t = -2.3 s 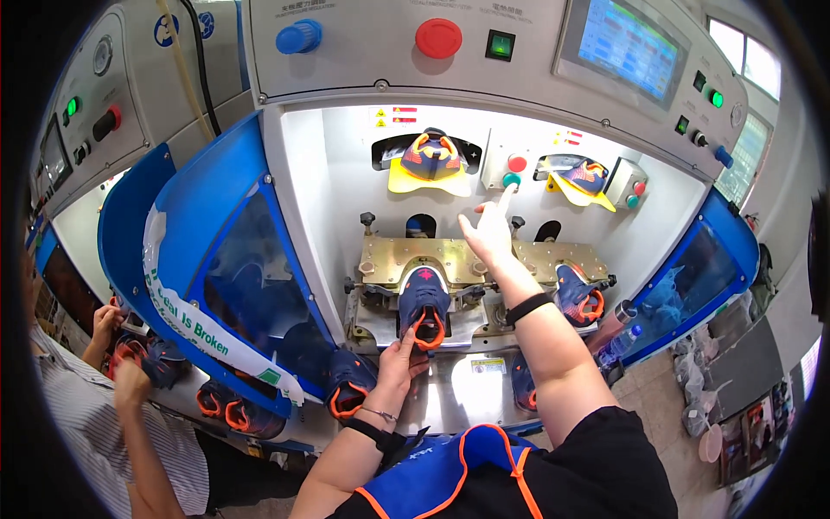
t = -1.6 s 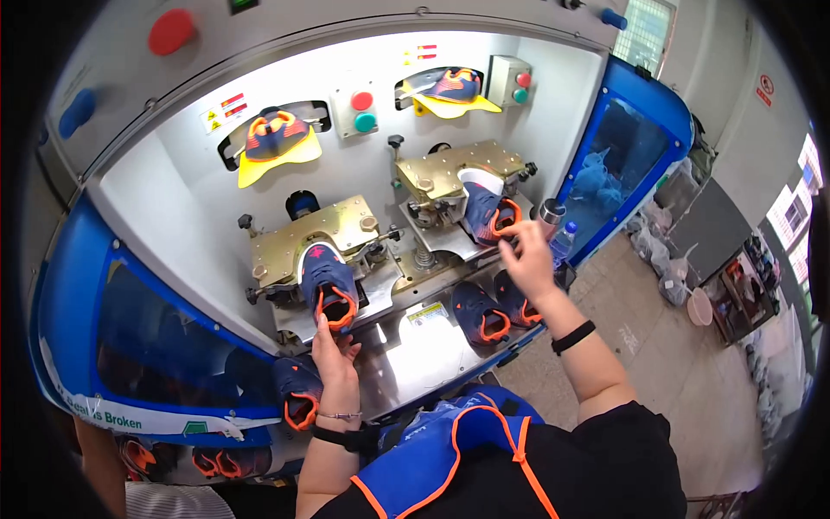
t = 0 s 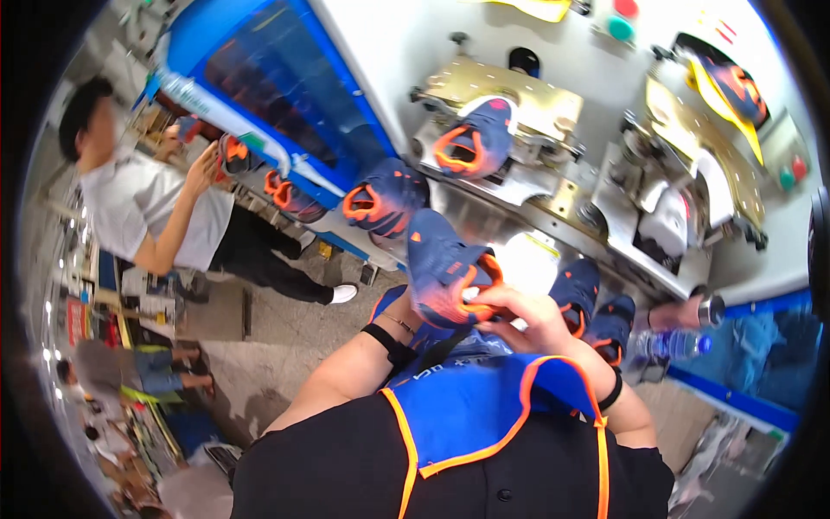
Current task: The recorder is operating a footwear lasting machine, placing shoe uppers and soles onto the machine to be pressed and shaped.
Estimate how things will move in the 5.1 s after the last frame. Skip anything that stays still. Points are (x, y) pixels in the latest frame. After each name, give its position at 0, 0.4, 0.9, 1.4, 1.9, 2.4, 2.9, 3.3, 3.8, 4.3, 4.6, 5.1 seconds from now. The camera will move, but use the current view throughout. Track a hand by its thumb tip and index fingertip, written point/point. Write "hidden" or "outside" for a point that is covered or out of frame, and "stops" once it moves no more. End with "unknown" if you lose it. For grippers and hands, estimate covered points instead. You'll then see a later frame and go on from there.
navy and orange shoe upper: (447, 270) (361, 193) (372, 195) stops
navy and orange shoe upper: (731, 88) (731, 88) (731, 73) (713, 212) (669, 222) (667, 220) (665, 219) (661, 217) (658, 218) (658, 221) (658, 226) (665, 242)
left hand: (457, 268)/(470, 255) (395, 254)/(403, 259) (439, 286)/(440, 295) (539, 307)/(538, 317) (651, 236)/(659, 249) (647, 236)/(653, 252) (641, 238)/(648, 251) (643, 238)/(646, 255) (641, 240)/(646, 258) (663, 239)/(637, 241) (656, 242)/(640, 250) (645, 252)/(644, 267)
right hand: (480, 325)/(474, 296) (349, 206)/(352, 191) (692, 41)/(703, 45) (683, 248)/(696, 254) (656, 255)/(668, 258) (655, 256)/(666, 262) (659, 233)/(676, 219) (654, 232)/(664, 222) (653, 234)/(663, 224) (628, 375)/(620, 371) (619, 386)/(590, 375) (676, 309)/(681, 293)

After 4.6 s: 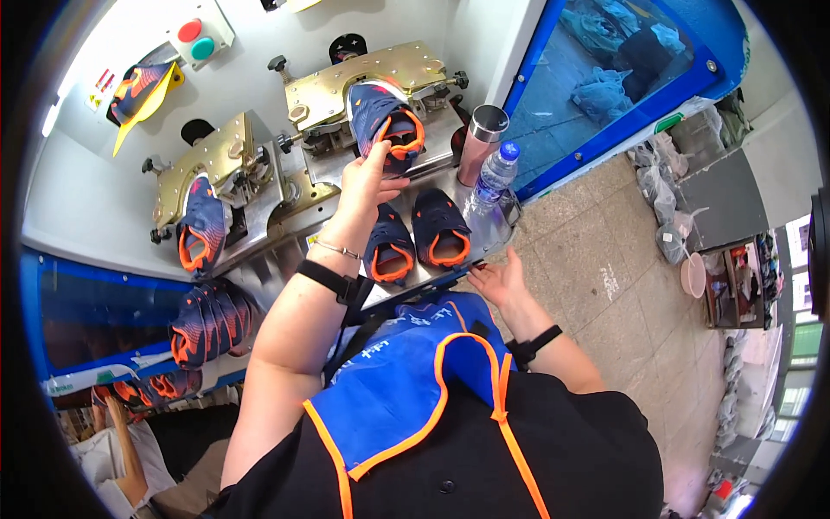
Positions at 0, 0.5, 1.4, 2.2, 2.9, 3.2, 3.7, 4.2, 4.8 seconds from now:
left hand: (384, 140)/(389, 157) (379, 158)/(398, 165) (373, 144)/(395, 159) (374, 148)/(395, 162) (378, 153)/(391, 167) (382, 156)/(396, 175) (382, 155)/(400, 168) (386, 157)/(405, 168) (388, 159)/(403, 171)
right hand: (509, 250)/(481, 266) (431, 167)/(424, 152) (366, 126)/(370, 109) (363, 134)/(371, 111) (368, 134)/(371, 108) stops

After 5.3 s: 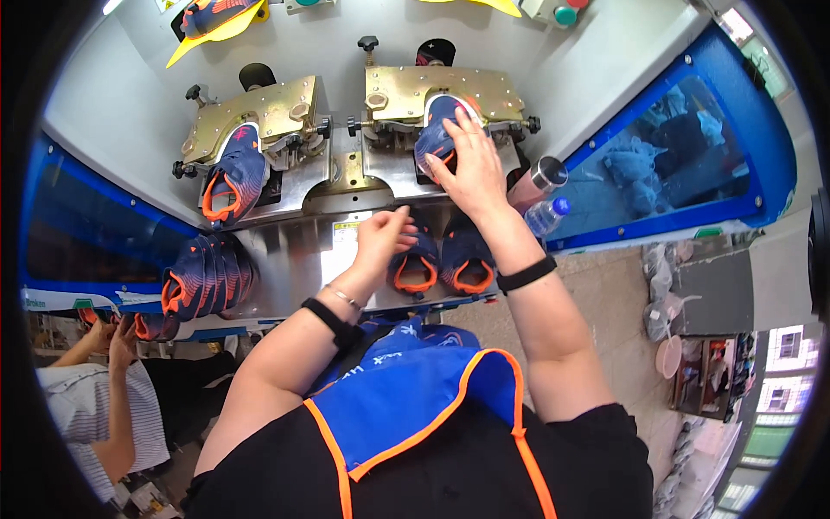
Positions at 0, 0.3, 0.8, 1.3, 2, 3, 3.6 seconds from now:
navy and orange shoe upper: (235, 175) (235, 175) (235, 175) (235, 175) (235, 175) (204, 164) (186, 270)
navy and orange shoe upper: (415, 259) (412, 249) outside outside stops
left hand: (400, 208)/(405, 221) (324, 255)/(330, 261) (322, 278)/(323, 287) (321, 281)/(322, 291) (318, 283)/(319, 290) (194, 174)/(195, 172) (193, 303)/(175, 296)
right hand: (433, 160)/(448, 127) (411, 296)/(419, 282) (476, 48)/(493, 38) (534, 21)/(566, 17) (489, 283)/(493, 276) (413, 292)/(406, 281) (256, 253)/(262, 264)

